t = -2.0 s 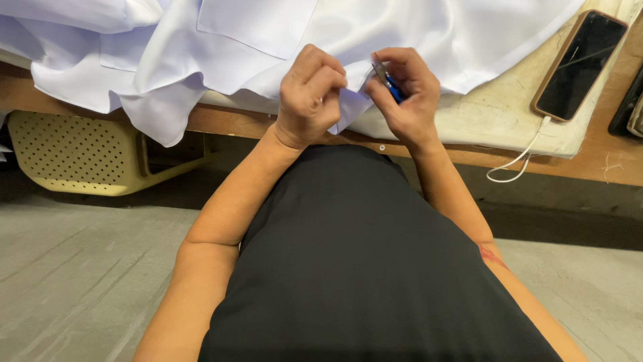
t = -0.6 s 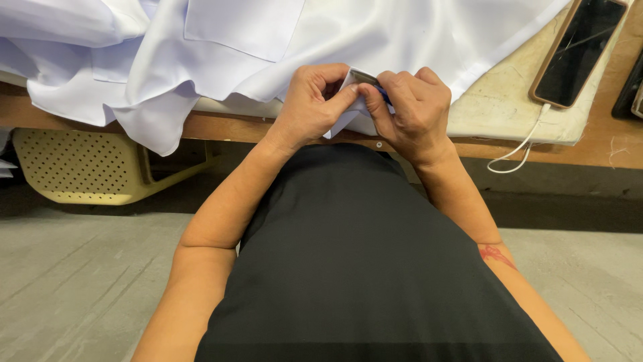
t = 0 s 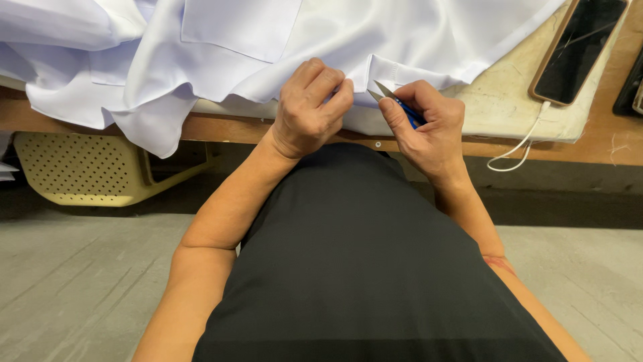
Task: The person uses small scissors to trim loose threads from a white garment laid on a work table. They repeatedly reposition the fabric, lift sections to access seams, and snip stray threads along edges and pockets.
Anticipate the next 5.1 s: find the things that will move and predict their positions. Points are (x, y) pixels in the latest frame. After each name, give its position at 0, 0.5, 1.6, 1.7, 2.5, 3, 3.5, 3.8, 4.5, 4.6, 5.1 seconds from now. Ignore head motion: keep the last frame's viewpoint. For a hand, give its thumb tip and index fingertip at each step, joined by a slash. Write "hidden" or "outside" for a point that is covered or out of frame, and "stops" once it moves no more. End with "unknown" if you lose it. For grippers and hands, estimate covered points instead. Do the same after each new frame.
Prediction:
white garment with pockets: (311, 45) (312, 45) (309, 49) (309, 49) (312, 46) (317, 48) (318, 47) (319, 41) outside outside outside
small blue thread scissors: (399, 104) (394, 106) (458, 65) (507, 93) (415, 77) (409, 86) (404, 94) (469, 62) outside outside outside
left hand: (341, 90)/(346, 84) (347, 92)/(350, 84) (311, 78)/(312, 80) (311, 80)/(307, 83) (375, 101)/(370, 71) (372, 93)/(387, 62) (375, 99)/(392, 68) (335, 49)/(334, 2) (261, 8)/outside (259, 11)/outside outside
right hand: (383, 99)/(391, 105) (377, 101)/(387, 108) (432, 70)/(436, 88) (485, 116)/(488, 123) (394, 84)/(396, 88) (449, 75)/(427, 93) (391, 84)/(401, 100) (445, 69)/(469, 34) outside outside outside

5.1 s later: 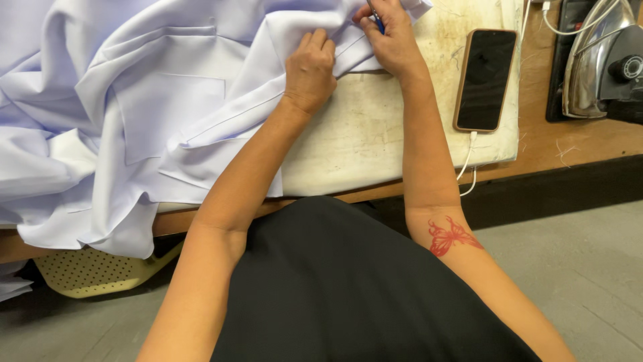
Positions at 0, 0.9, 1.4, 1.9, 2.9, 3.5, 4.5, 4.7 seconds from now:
white garment with pockets: (221, 106) (219, 97) (211, 123) (204, 132) (205, 139) (178, 114) (210, 60) (156, 91)
small blue thread scissors: (377, 19) (293, 138) (285, 185) (301, 168) (335, 130) hidden hidden hidden
left hand: (330, 56)/(331, 54) (210, 169)/(180, 141) (204, 254)/(200, 238) (186, 272)/(184, 253) (122, 282)/(49, 282) (63, 204)/(12, 202) outside outside
right hand: (362, 16)/(360, 14) (295, 133)/(268, 115) (278, 199)/(262, 175) (436, 37)/(453, 14) (338, 129)/(314, 111) (336, 45)/(320, 42) (464, 27)/(457, 13) (439, 48)/(432, 36)

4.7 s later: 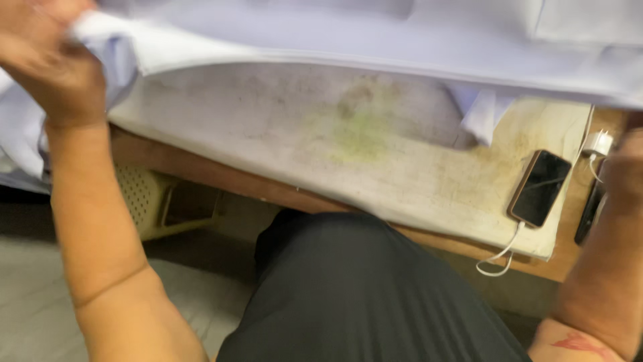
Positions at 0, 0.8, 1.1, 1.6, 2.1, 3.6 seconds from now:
white garment with pockets: (382, 35) (368, 119) (370, 120) (366, 125) (362, 126) (354, 112)
small blue thread scissors: hidden (374, 107) (363, 118) (354, 130) (388, 116) (303, 110)
left hand: (73, 41)/(93, 39) (336, 126)/(326, 103) (331, 115)/(330, 112) (341, 119)/(339, 115) (285, 124)/(268, 112) (167, 107)/(135, 104)
right hand: (579, 123)/(579, 112) (373, 97)/(363, 96) (357, 116)/(359, 110) (347, 127)/(354, 128) (382, 115)/(387, 116) (285, 120)/(299, 104)

